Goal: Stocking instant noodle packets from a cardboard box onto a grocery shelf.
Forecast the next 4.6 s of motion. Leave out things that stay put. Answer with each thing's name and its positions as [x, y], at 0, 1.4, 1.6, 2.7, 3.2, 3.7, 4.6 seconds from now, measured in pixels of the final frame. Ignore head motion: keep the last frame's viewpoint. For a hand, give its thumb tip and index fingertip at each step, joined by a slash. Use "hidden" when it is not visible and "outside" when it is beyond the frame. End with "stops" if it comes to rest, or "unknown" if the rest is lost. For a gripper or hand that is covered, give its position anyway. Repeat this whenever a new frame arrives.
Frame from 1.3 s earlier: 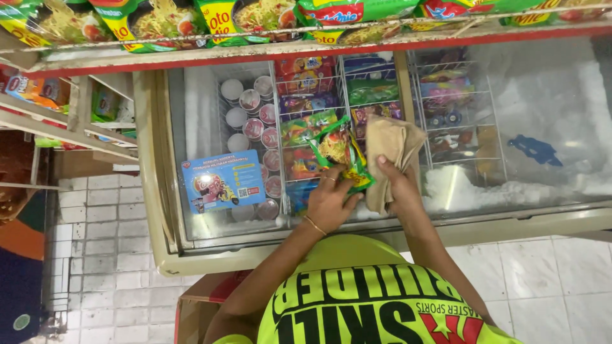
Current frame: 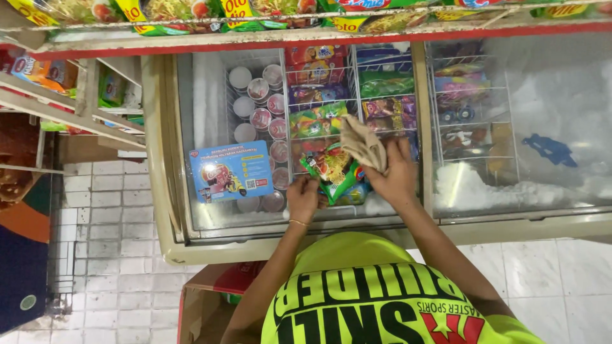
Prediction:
beige cleaning cloth: [362, 143] [360, 121] [359, 119] [371, 118] [421, 130] [398, 179] [104, 58]
green instant noodle packet: [334, 172] [337, 167] [336, 165] [337, 159] [346, 164] [346, 169] outside
left hand: [315, 181]/[317, 184] [315, 182]/[320, 188] [316, 181]/[320, 186] [314, 179]/[314, 186] [332, 171]/[318, 148] [349, 173]/[332, 168] [10, 37]/outside
right hand: [360, 167]/[376, 145] [361, 145]/[378, 128] [361, 143]/[379, 124] [376, 140]/[394, 127] [403, 147]/[417, 137] [392, 192]/[397, 177] [146, 108]/[141, 73]

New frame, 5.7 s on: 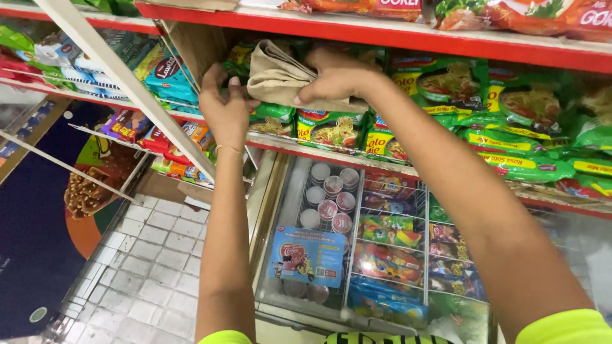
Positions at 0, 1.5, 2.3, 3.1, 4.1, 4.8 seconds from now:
beige cleaning cloth: [287, 78] [340, 135] [349, 122] [409, 258] [485, 237] [449, 252]
green instant noodle packet: [241, 63] [253, 71] [257, 61] stops
left hand: [235, 81]/[220, 66] [292, 81]/[283, 62] [304, 65]/[284, 59] [394, 69]/[375, 47] [276, 121]/[264, 106] [301, 106]/[299, 95]
right hand: [304, 101]/[312, 84] [364, 165]/[357, 101] [365, 151]/[358, 110] [419, 282]/[415, 263] [469, 263]/[475, 241] [446, 276]/[447, 261]

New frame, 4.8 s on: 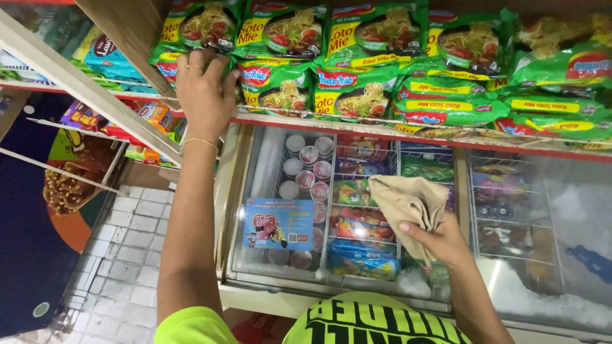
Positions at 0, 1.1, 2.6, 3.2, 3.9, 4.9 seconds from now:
beige cleaning cloth: [409, 205] [436, 99] [355, 18] [451, 72] outside outside
left hand: [234, 72]/[229, 60] [327, 91]/[324, 85] [330, 43]/[313, 17] [395, 56]/[390, 18] [603, 81]/outside [594, 77]/outside
right hand: [406, 229]/[408, 215] [458, 134]/[469, 90] [372, 42]/[376, 1] [469, 111]/[481, 63] outside outside

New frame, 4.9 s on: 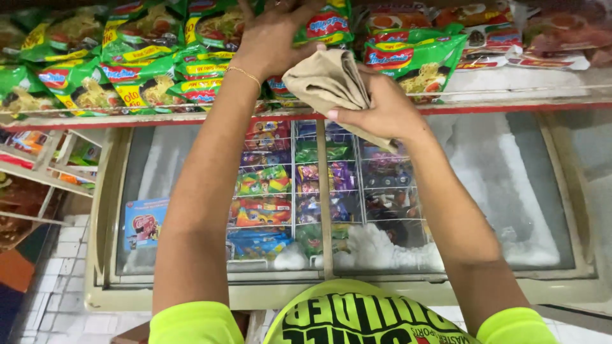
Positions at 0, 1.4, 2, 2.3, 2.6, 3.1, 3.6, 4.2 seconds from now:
beige cleaning cloth: [330, 84] [324, 235] stops
left hand: [318, 46]/outside [310, 75]/[302, 39] [311, 22]/[309, 10] [311, 48]/[305, 10] [317, 68]/[311, 23] [314, 53]/[308, 17] [268, 106]/[238, 71] [279, 108]/[247, 70]
right hand: [337, 117]/[335, 80] [332, 106]/[344, 70] [323, 88]/[330, 53] [325, 81]/[335, 50] [332, 95]/[336, 53] [320, 39]/[320, 7] [311, 173]/[311, 155] [319, 98]/[315, 74]

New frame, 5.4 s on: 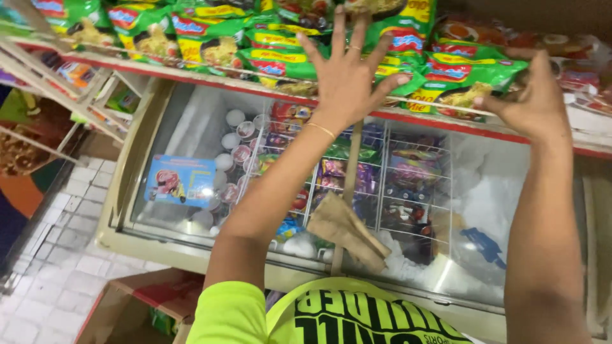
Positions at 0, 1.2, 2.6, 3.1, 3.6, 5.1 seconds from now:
beige cleaning cloth: [346, 230] [268, 272] [186, 306] [185, 305] [173, 329] [385, 203]
green instant noodle packet: hidden [161, 305] [161, 305] [173, 297] outside [339, 210]
left hand: [409, 77]/[390, 35] [176, 342]/[178, 342] [180, 319]/[183, 325] [189, 308]/[183, 311] outside [316, 207]/[327, 209]
right hand: [478, 103]/[510, 56] [267, 286]/[278, 256] [186, 322]/[196, 306] [189, 318]/[195, 297] outside/[186, 325] [379, 215]/[392, 194]

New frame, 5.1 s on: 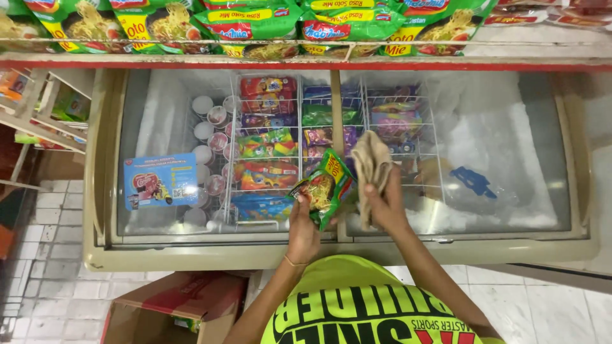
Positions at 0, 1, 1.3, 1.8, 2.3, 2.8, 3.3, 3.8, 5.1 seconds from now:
beige cleaning cloth: [371, 170] [261, 177] [322, 170] [319, 166] [302, 167] [293, 164] [272, 163] [291, 141] [345, 157]
green instant noodle packet: [324, 187] [241, 190] [254, 158] [283, 172] [267, 175] [268, 189] [266, 193] [259, 185] [265, 178]
left hand: [300, 190]/[312, 188] [228, 183]/[238, 185] [250, 190]/[256, 167] [278, 192]/[263, 173] [281, 196]/[264, 172] [268, 206]/[261, 187] [266, 205]/[260, 187] [261, 203]/[254, 186] [247, 178]/[253, 183]
right hand: [368, 184]/[376, 158] [261, 195]/[270, 172] [317, 171]/[320, 164] [304, 175]/[322, 159] [293, 186]/[310, 165] [292, 179]/[299, 163] [276, 178]/[285, 158] [293, 161]/[303, 137] [340, 169]/[341, 160]

